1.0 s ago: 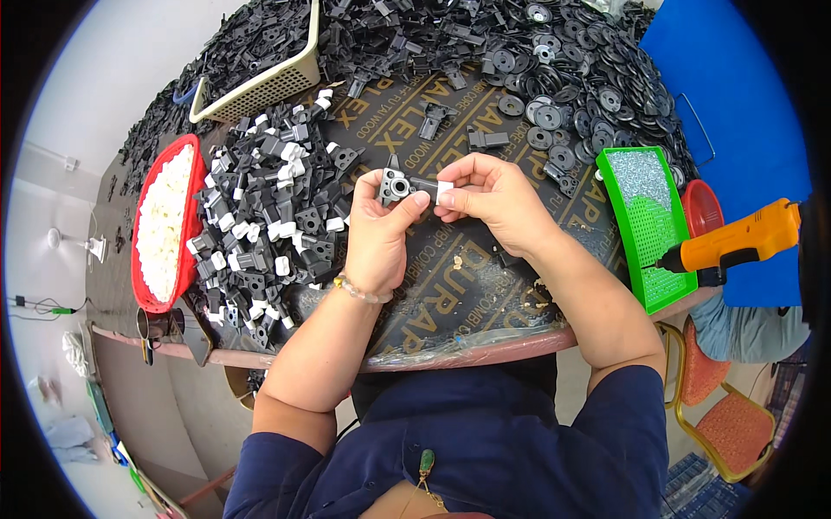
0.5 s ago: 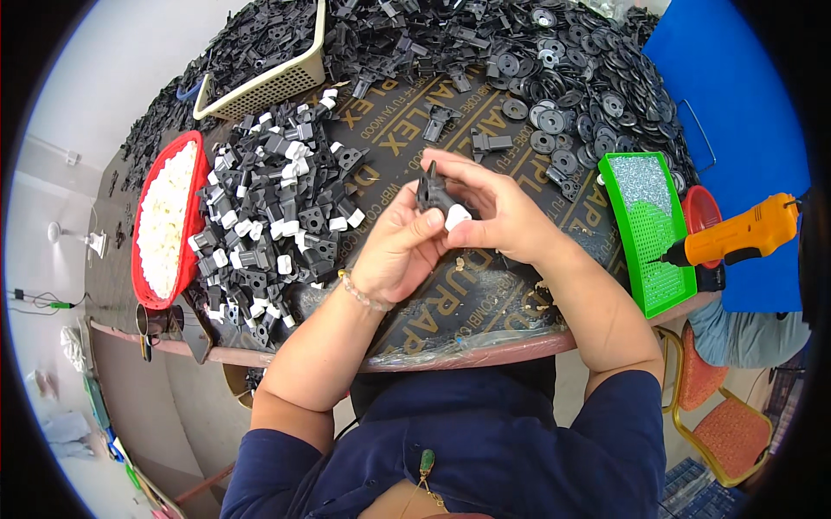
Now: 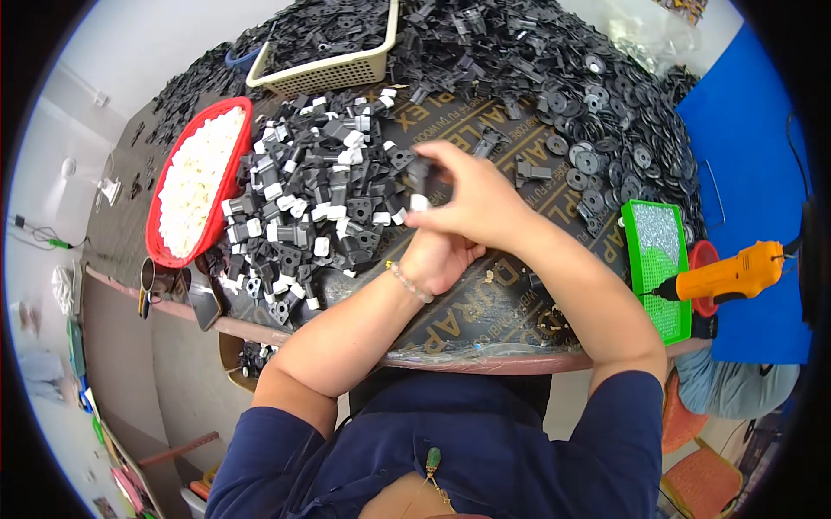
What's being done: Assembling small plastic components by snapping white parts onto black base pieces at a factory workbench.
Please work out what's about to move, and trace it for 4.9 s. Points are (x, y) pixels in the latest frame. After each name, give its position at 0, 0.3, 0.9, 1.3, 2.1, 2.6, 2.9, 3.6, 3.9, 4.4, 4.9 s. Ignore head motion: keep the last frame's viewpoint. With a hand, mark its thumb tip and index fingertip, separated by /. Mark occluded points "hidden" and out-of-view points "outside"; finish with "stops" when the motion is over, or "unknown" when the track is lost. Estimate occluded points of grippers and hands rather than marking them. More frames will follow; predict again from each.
black plastic base piece: (487, 144) (487, 144) (475, 209) (471, 206) (474, 205) (461, 186) (468, 192) (480, 200) (482, 202) (488, 205) (475, 181)
black plastic base piece: (532, 171) (532, 171) (536, 182) (538, 189) (537, 185) (513, 197) stops
left hand: (464, 197)/(487, 202) (456, 195)/(480, 197) (456, 196)/(476, 193) (469, 205)/(476, 190) (466, 204)/(475, 190) (449, 189)/(454, 169) (458, 194)/(463, 174) (465, 201)/(467, 184) (472, 205)/(484, 185) (486, 223)/(490, 209) (476, 203)/(478, 197)
right hand: (413, 219)/(418, 147) (308, 144)/(312, 88) (489, 220)/(483, 165) (544, 193)/(535, 160) (519, 199)/(532, 175) (492, 235)/(490, 185) (504, 236)/(494, 188) (483, 234)/(488, 173) (483, 234)/(487, 176) (497, 202)/(497, 198) (468, 141)/(467, 142)

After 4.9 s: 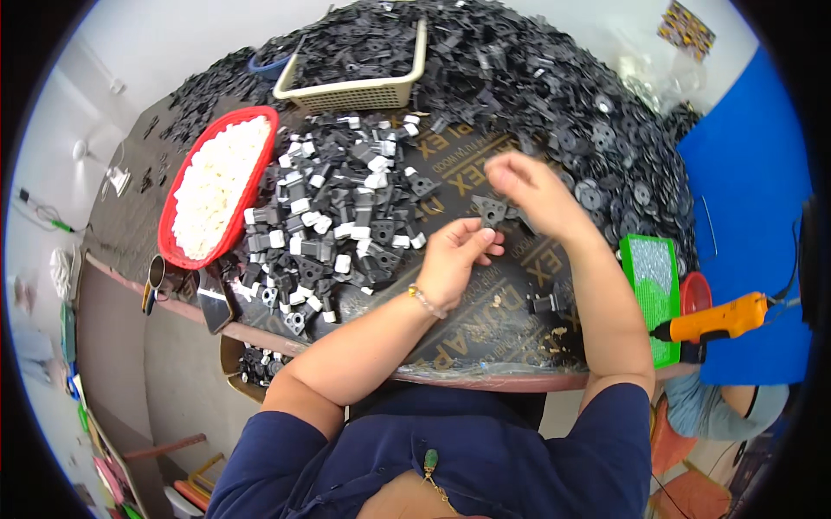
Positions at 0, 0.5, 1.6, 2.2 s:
black plastic base piece: (490, 211) hidden (477, 217) (476, 189)
handful of white plastic caps: hidden hidden (312, 99) (583, 239)
left hand: (490, 233)/(492, 226) (497, 235)/(510, 231) (490, 229)/(496, 227) (483, 205)/(480, 205)
right hand: (489, 176)/(487, 176) (246, 178)/(234, 137) (284, 106)/(292, 103) (581, 242)/(583, 234)

